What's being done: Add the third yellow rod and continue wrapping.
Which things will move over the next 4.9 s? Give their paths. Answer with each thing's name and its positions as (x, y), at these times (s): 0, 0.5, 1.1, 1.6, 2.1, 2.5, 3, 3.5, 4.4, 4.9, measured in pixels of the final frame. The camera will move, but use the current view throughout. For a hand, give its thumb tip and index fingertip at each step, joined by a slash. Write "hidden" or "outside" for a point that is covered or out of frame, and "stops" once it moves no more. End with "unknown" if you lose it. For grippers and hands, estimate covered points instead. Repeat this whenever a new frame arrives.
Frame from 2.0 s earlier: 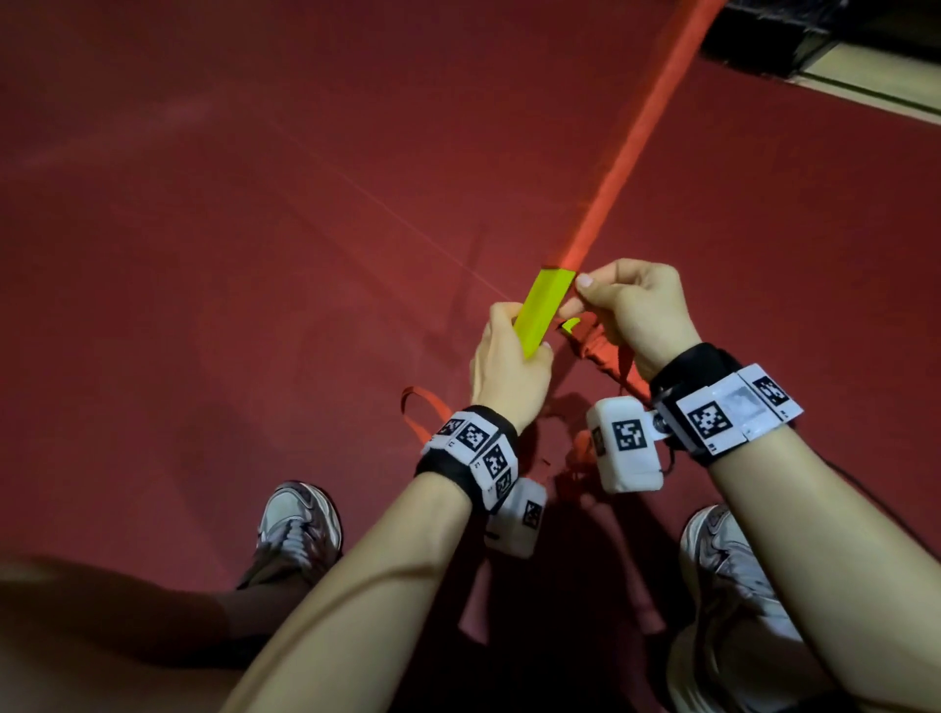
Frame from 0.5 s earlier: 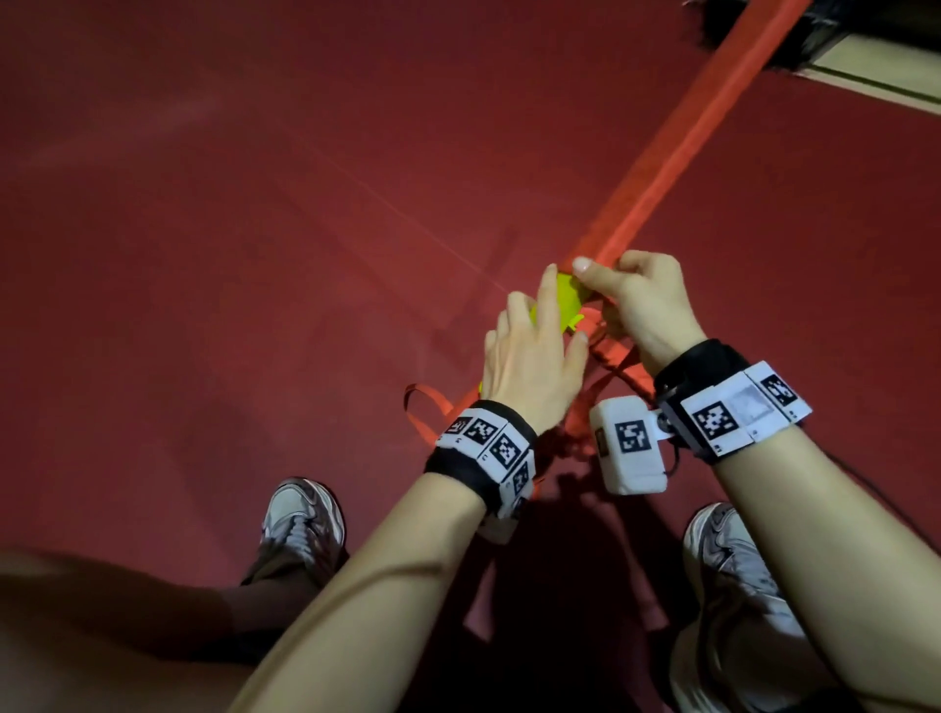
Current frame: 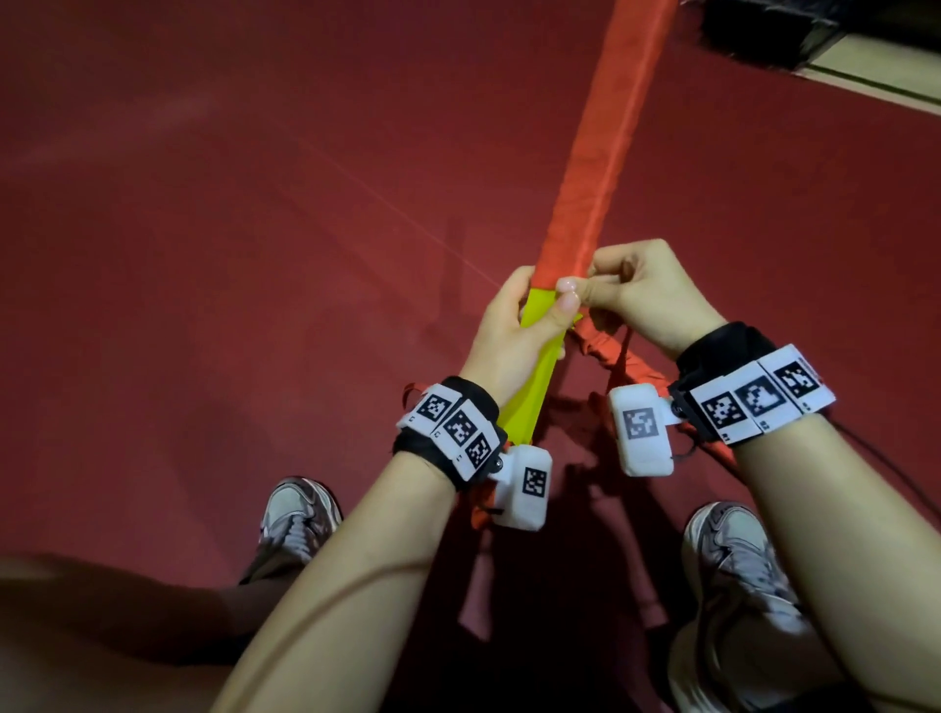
yellow rod bundle wrapped in orange: (573, 228) (574, 234) (542, 222) (572, 230) (593, 243) (614, 227) (616, 232) (613, 224) (596, 232) (593, 221)
orange wrapping strap: (582, 297) (580, 316) (564, 404) (570, 306) (602, 396) (603, 342) (597, 326) (598, 316) (581, 320) (609, 325)
left hand: (568, 295)/(562, 291) (553, 296)/(545, 297) (534, 287)/(529, 287) (556, 293)/(545, 292) (539, 341)/(545, 297) (573, 385)/(556, 376) (562, 400)/(555, 386) (580, 352)/(528, 341) (560, 334)/(533, 339) (589, 339)/(588, 338)
right hand: (554, 283)/(585, 309) (597, 330)/(582, 332) (579, 356)/(560, 305) (560, 304)/(573, 316) (536, 299)/(569, 333) (575, 278)/(583, 309) (587, 310)/(591, 328) (578, 279)/(602, 292) (550, 288)/(580, 322) (582, 292)/(590, 304)

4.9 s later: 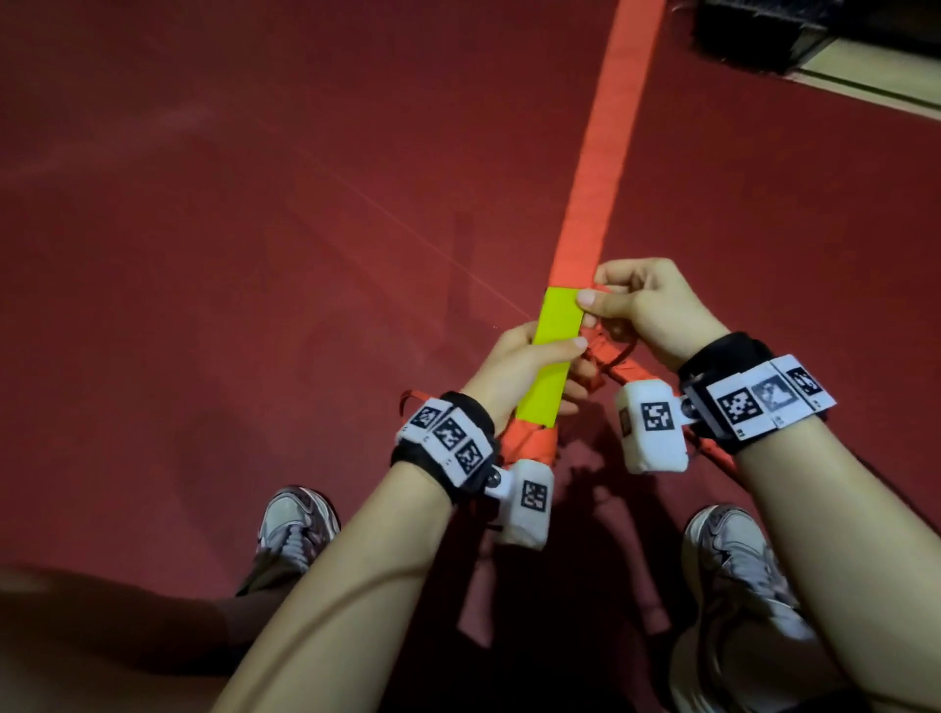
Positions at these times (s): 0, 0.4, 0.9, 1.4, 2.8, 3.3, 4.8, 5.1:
yellow rod bundle wrapped in orange: (585, 228) (581, 232) (572, 225) (523, 229) (590, 235) (586, 234) (574, 232) (618, 239)
orange wrapping strap: (603, 331) (575, 335) (592, 321) (582, 306) (583, 400) (586, 338) (575, 310) (588, 316)
left hand: (583, 345)/(583, 344) (545, 350)/(526, 341) (555, 293)/(572, 323) (509, 304)/(513, 308) (529, 350)/(538, 279) (569, 360)/(572, 349) (566, 344)/(536, 333) (562, 355)/(542, 286)
right hand: (575, 299)/(584, 311) (534, 298)/(575, 332) (566, 296)/(584, 310) (612, 316)/(617, 333) (527, 290)/(546, 332) (541, 292)/(571, 328) (563, 289)/(570, 314) (565, 276)/(607, 304)

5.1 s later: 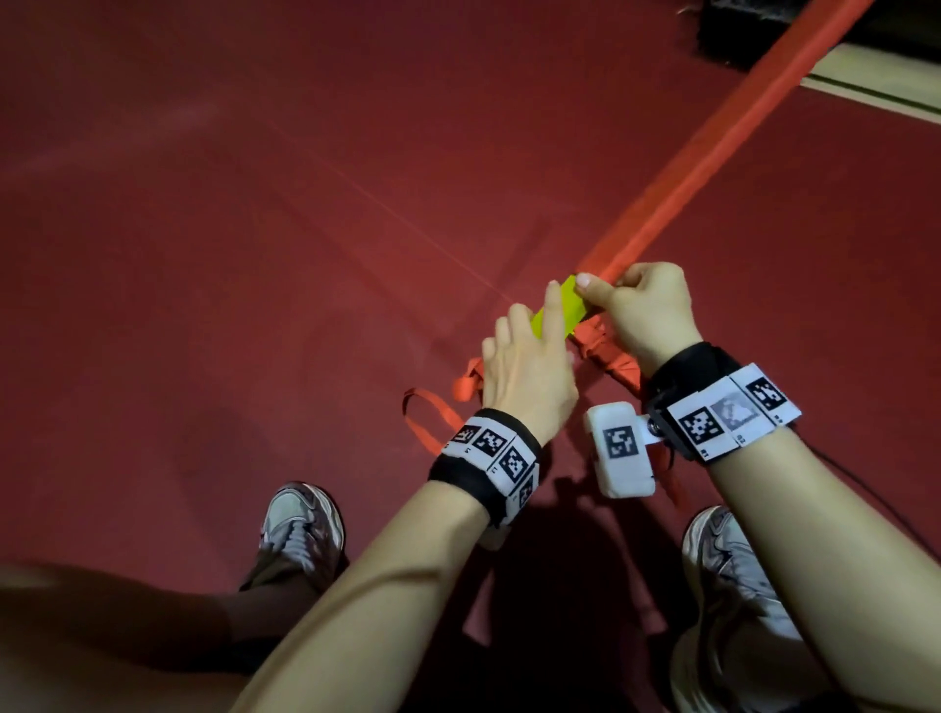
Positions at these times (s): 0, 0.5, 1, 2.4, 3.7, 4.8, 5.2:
yellow rod bundle wrapped in orange: (625, 238) (575, 250) (573, 274) (552, 285) (597, 325) (595, 321) (631, 338)
orange wrapping strap: (594, 315) (593, 338) (571, 335) (575, 338) (576, 358) (564, 342) (566, 349)
left hand: (567, 354)/(549, 285) (586, 363)/(587, 367) (549, 371)/(543, 357) (545, 390)/(557, 370) (556, 424)/(536, 360) (557, 370)/(528, 396) (549, 374)/(522, 417)
right hand: (571, 275)/(613, 303) (558, 309)/(586, 329) (566, 335)/(567, 350) (593, 339)/(582, 343) (555, 354)/(575, 375) (551, 342)/(555, 359) (563, 336)/(538, 345)

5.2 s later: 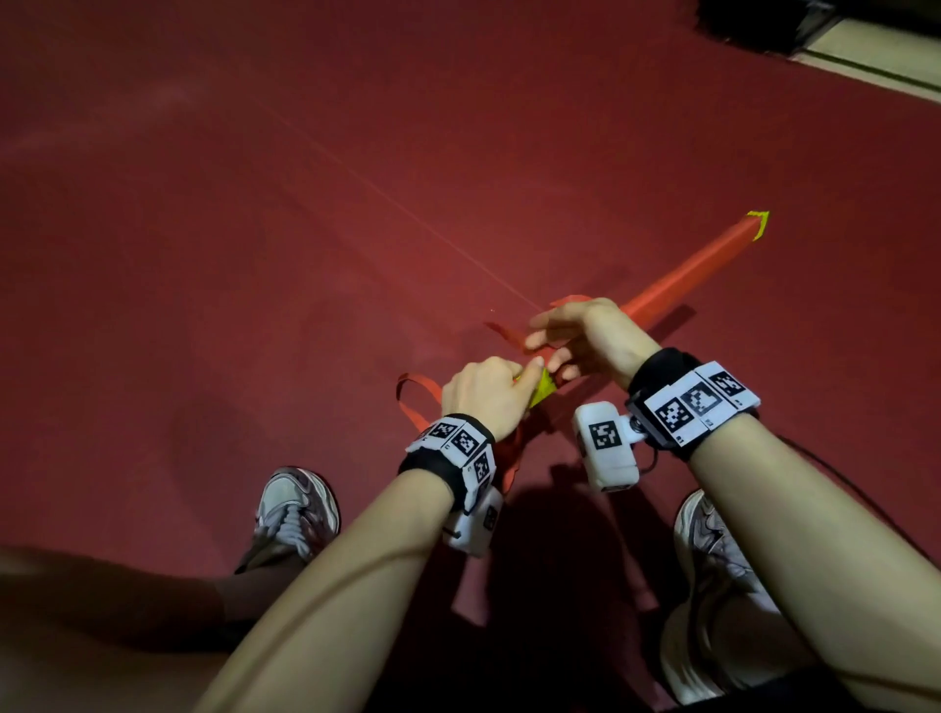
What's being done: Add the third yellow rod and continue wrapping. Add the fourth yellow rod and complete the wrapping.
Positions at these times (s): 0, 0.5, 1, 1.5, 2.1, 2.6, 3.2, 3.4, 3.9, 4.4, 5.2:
yellow rod bundle wrapped in orange: (625, 319) (593, 285) (603, 265) (542, 263) (549, 307) (569, 327) (531, 330) (533, 317) (517, 299) (448, 319) (399, 335)
orange wrapping strap: (559, 331) (608, 345) (581, 337) (553, 317) (526, 348) (530, 360) (531, 373) (527, 365) (520, 443) (533, 375) (533, 367)
left hand: (542, 356)/(515, 400) (527, 336)/(546, 383) (535, 321)/(567, 366) (537, 326)/(534, 331) (535, 385)/(530, 367) (568, 381)/(551, 392) (525, 361)/(527, 373) (525, 355)/(522, 360) (536, 335)/(550, 323) (489, 313)/(501, 321) (454, 318)/(460, 323)
right hand: (556, 317)/(531, 327) (582, 312)/(581, 311) (586, 286)/(543, 315) (550, 305)/(561, 324) (526, 356)/(537, 364) (533, 359)/(541, 368) (527, 370)/(521, 368) (526, 355)/(524, 354) (520, 343)/(520, 358) (566, 285)/(543, 335) (547, 322)/(558, 310)

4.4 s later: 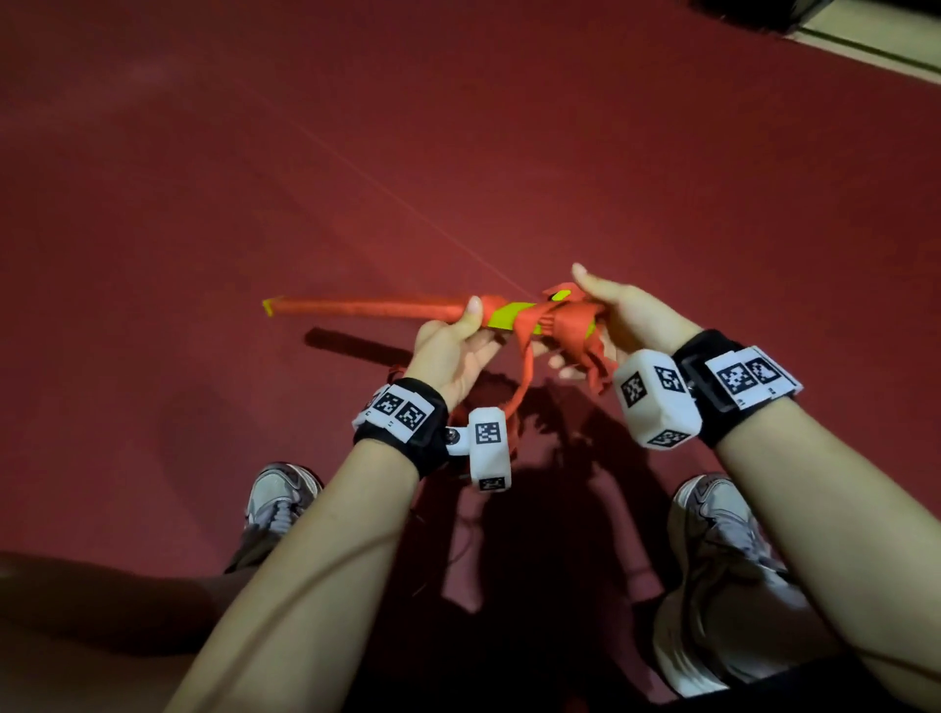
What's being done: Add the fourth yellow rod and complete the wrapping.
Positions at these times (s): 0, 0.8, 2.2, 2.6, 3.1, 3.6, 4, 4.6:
yellow rod bundle wrapped in orange: (438, 310) (389, 327) (360, 330) (379, 333) (366, 323) (366, 319) (408, 324) (469, 327)
orange wrapping strap: (526, 368) (527, 359) (574, 368) (549, 342) (570, 310) (546, 321) (543, 339) (560, 342)
left hand: (480, 304)/(494, 311) (445, 309)/(451, 313) (434, 313)/(433, 323) (441, 311)/(441, 318) (442, 313)/(439, 326) (451, 308)/(453, 327) (448, 299)/(460, 308) (491, 329)/(501, 345)
right hand: (561, 275)/(537, 327) (541, 313)/(552, 300) (558, 298)/(554, 318) (549, 335)/(538, 310) (577, 278)/(564, 288) (526, 305)/(515, 309) (532, 328)/(534, 336) (573, 344)/(592, 322)

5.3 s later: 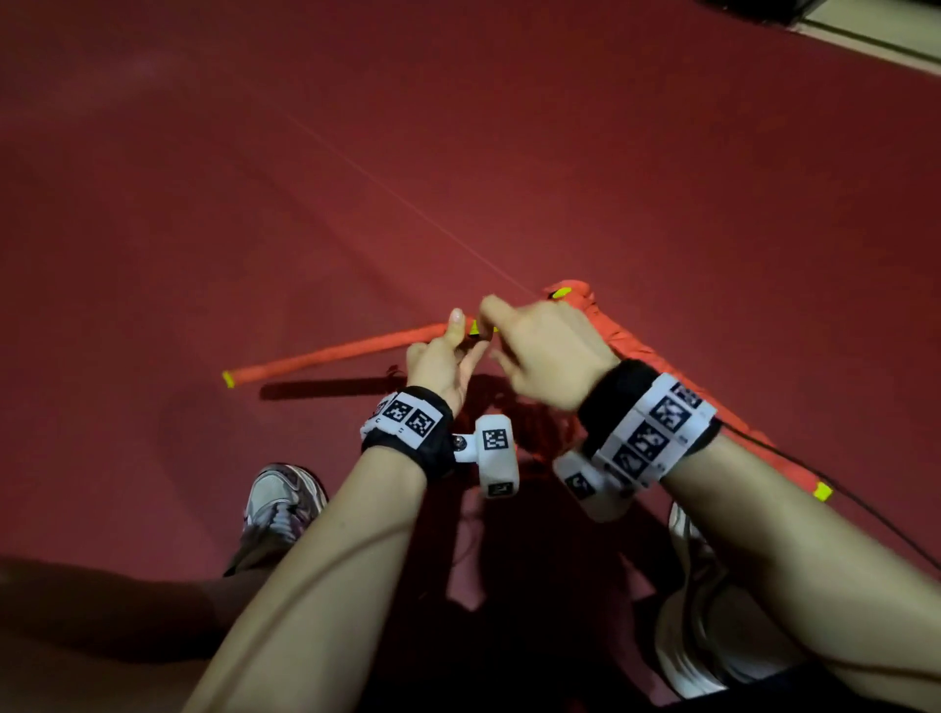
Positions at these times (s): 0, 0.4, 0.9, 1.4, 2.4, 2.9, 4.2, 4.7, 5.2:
yellow rod bundle wrapped in orange: (400, 340) (407, 359) (415, 363) (416, 356) (475, 322) (477, 302) (503, 353) (490, 353) (473, 345)
orange wrapping strap: (529, 404) (494, 331) (522, 327) (521, 313) (581, 355) (586, 350) (584, 369) (577, 358) (564, 357)
left hand: (461, 316)/(470, 327) (461, 305)/(479, 322) (472, 308)/(479, 330) (471, 302)/(481, 326) (498, 289)/(481, 285) (499, 288)/(499, 285) (502, 259)/(547, 313) (518, 278)/(522, 306) (487, 268)/(503, 287)
right hand: (501, 349)/(487, 324) (500, 365)/(499, 375) (511, 329)/(513, 343) (517, 317)/(520, 345) (533, 283)/(540, 305) (541, 266)/(545, 295) (525, 260)/(544, 290) (534, 276)/(533, 292) (517, 261)/(523, 286)

